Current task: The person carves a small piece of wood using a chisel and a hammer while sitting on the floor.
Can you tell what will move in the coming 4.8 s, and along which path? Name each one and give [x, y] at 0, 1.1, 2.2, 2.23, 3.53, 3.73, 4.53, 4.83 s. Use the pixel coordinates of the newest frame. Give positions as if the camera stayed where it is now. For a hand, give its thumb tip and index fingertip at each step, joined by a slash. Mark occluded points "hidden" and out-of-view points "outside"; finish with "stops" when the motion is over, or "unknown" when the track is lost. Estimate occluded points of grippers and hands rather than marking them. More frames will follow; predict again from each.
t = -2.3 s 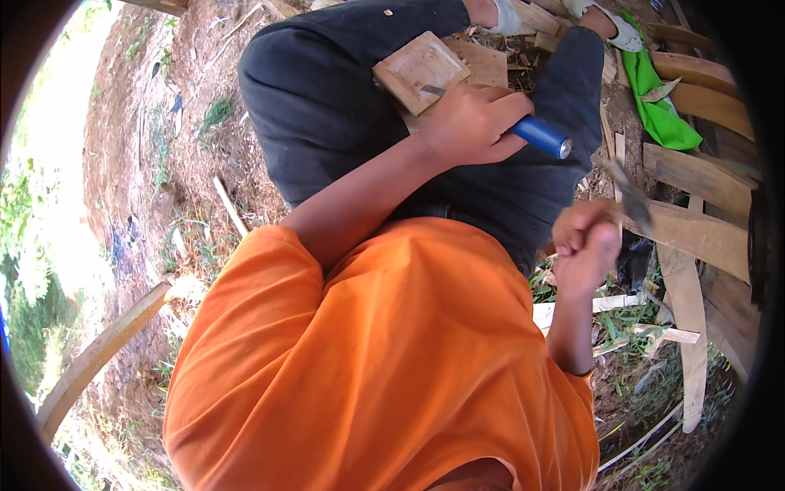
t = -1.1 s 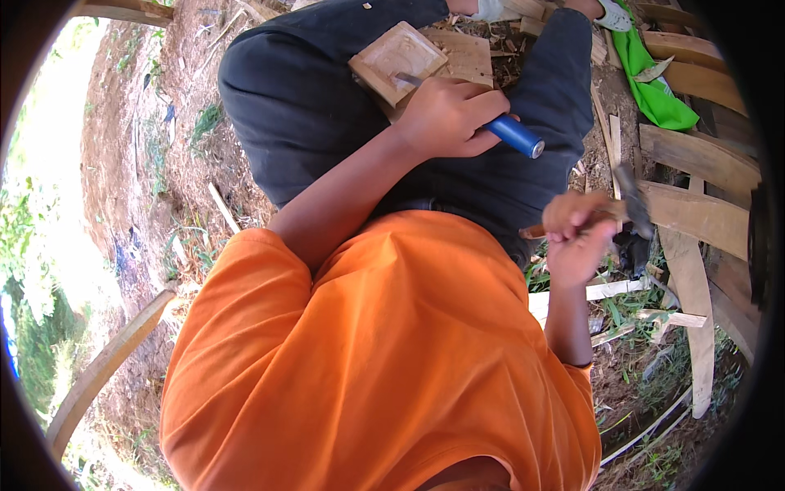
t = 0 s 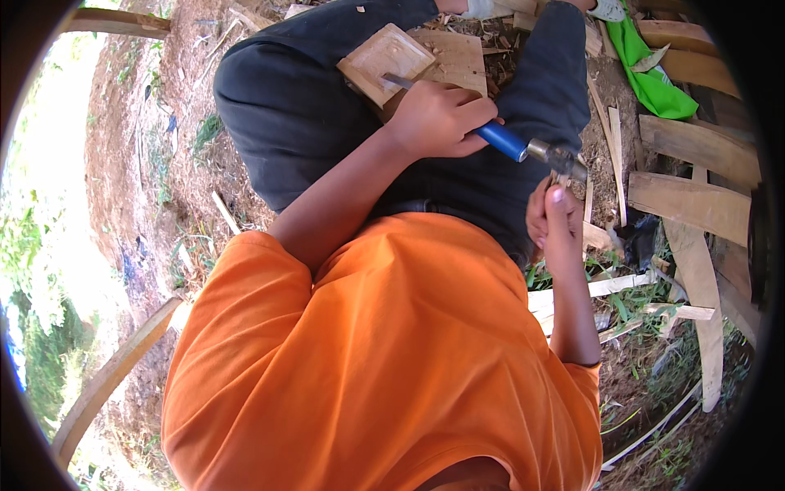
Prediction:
blue-handled chisel: [464, 118] [480, 97] [469, 97] [469, 96] [487, 91] [487, 94] [482, 99] [469, 95]
wooden-handled hammer: [556, 194] [598, 209] [602, 205] [607, 213] [608, 208] [607, 201] [566, 185] [557, 188]
left hand: [492, 129]/[487, 121] [511, 103]/[498, 92] [493, 108]/[489, 95] [494, 108]/[489, 94] [513, 97]/[504, 85] [514, 101]/[505, 89] [509, 109]/[505, 98] [501, 106]/[495, 94]
right hand: [571, 200]/[549, 206] [620, 194]/[590, 214] [617, 195]/[578, 210] [632, 204]/[588, 212] [649, 207]/[610, 215] [643, 188]/[604, 202] [585, 169]/[561, 195] [577, 169]/[560, 203]

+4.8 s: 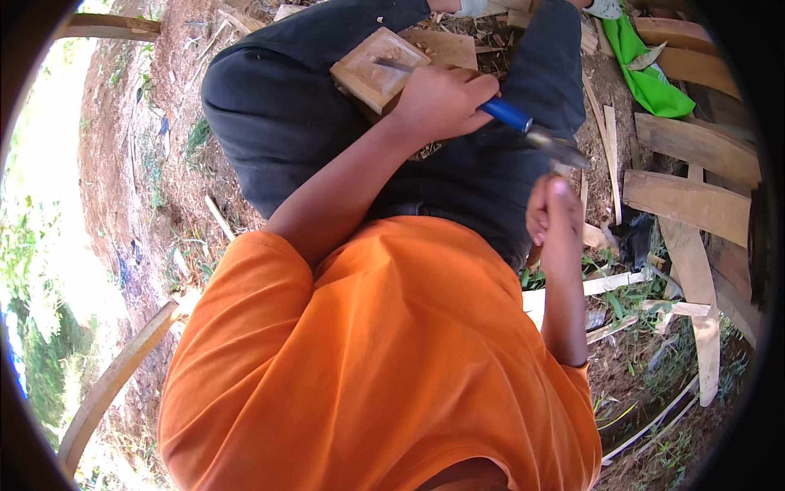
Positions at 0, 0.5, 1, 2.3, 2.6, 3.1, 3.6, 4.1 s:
blue-handled chisel: [464, 97] [485, 91] [482, 92] [479, 96] [477, 97] [480, 96] [474, 96] [473, 94]
wooden-handled hammer: [553, 194] [620, 217] [614, 214] [609, 203] [582, 185] [554, 186] [580, 200] [568, 172]
left hand: [496, 108]/[490, 96] [516, 99]/[507, 85] [510, 101]/[501, 86] [506, 106]/[501, 94] stops
right hand: [574, 175]/[555, 209] [663, 207]/[620, 214] [657, 211]/[615, 211] [667, 190]/[632, 194] [620, 156]/[591, 175] [580, 159]/[556, 184] [618, 170]/[584, 188] [595, 145]/[579, 158]

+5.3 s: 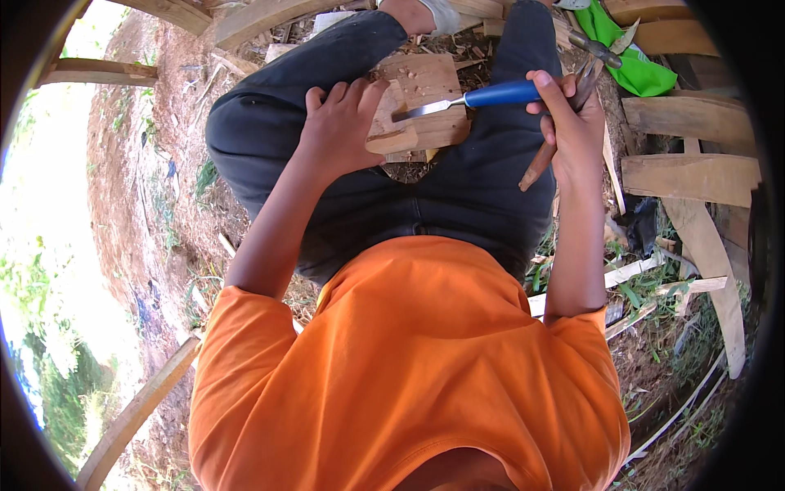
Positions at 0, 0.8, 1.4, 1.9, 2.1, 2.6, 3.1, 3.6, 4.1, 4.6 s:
blue-handled chisel: [469, 99] [456, 70] [444, 51] [449, 51] [450, 52] [451, 55] [451, 56] [456, 63] [457, 65] [458, 71]
wooden-handled hammer: [568, 112] [546, 68] [526, 43] [526, 33] [530, 35] [562, 85] [589, 78] [609, 93] [625, 92] [595, 111]
left hand: [377, 158]/[384, 84] [487, 87]/[468, 87] [464, 57]/[460, 70] [465, 48]/[476, 66] [466, 49]/[474, 71] [465, 50]/[471, 71] [468, 52]/[473, 73] [473, 60]/[478, 79] [475, 62]/[479, 80] [476, 70]/[479, 88]
right hand: [541, 75]/[564, 92] [513, 33]/[539, 50] [486, 6]/[514, 23] [489, 7]/[518, 21] [495, 10]/[519, 28] [553, 52]/[536, 69] [574, 69]/[562, 49] [615, 88]/[605, 75] [626, 85]/[613, 71] [605, 97]/[593, 87]

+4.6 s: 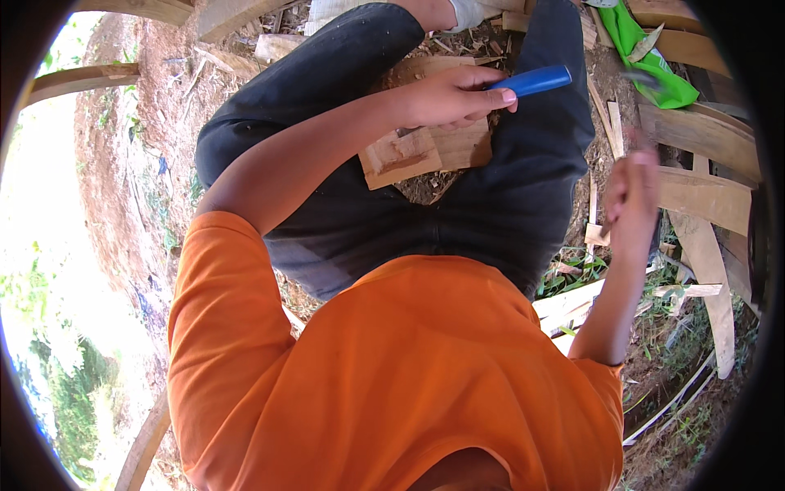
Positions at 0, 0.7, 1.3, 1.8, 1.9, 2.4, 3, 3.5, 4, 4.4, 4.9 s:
blue-handled chisel: [491, 95] [482, 95] [479, 94] [480, 88] [474, 87] [475, 91] [489, 102] [485, 99] [485, 101] [475, 96] [470, 98]
wooden-handled hammer: [630, 157] [597, 146] [640, 147] [559, 82] [563, 79] [569, 81] [576, 95] [657, 138] [620, 143] [600, 140] [623, 135]
small square carved wood block: [399, 151] [399, 151] [399, 151] [399, 151] [399, 151] [394, 139] [386, 134] stops
left hand: [514, 99]/[512, 114] [511, 101]/[504, 116] [507, 98]/[502, 108] [501, 92]/[492, 98] [491, 92]/[479, 79] [476, 169]/[490, 133] [518, 123]/[520, 78] [541, 101]/[524, 78] [537, 100]/[517, 77] [528, 96]/[507, 79] [518, 95]/[499, 82]
right hand: [645, 149]/[631, 127] [611, 146]/[597, 132] [649, 148]/[634, 129] [542, 74]/[547, 63] [542, 72]/[549, 62] [559, 76]/[554, 69] [565, 89]/[562, 81] [651, 141]/[639, 115] [625, 151]/[626, 130] [600, 146]/[598, 122] [620, 126]/[620, 105]

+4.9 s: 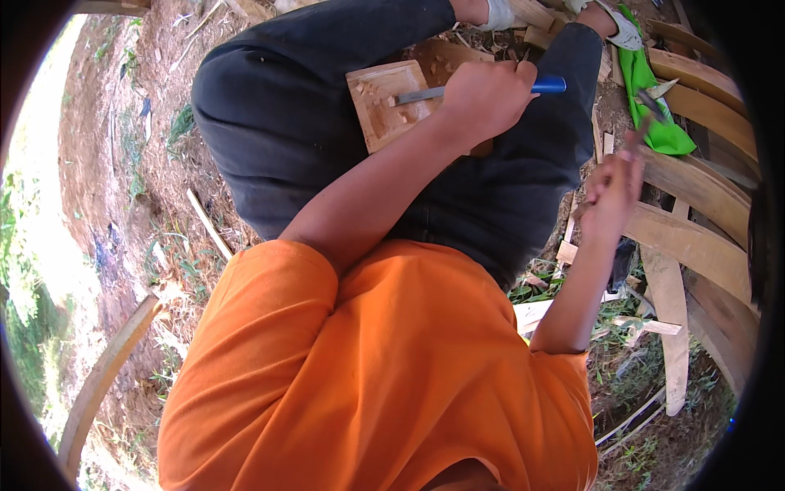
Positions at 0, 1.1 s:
blue-handled chisel: [485, 90] [497, 80]
wooden-handled hammer: [623, 158] [668, 172]
left hand: [532, 98]/[517, 81] [553, 86]/[536, 63]
right hand: [622, 148]/[624, 131] [656, 161]/[660, 137]

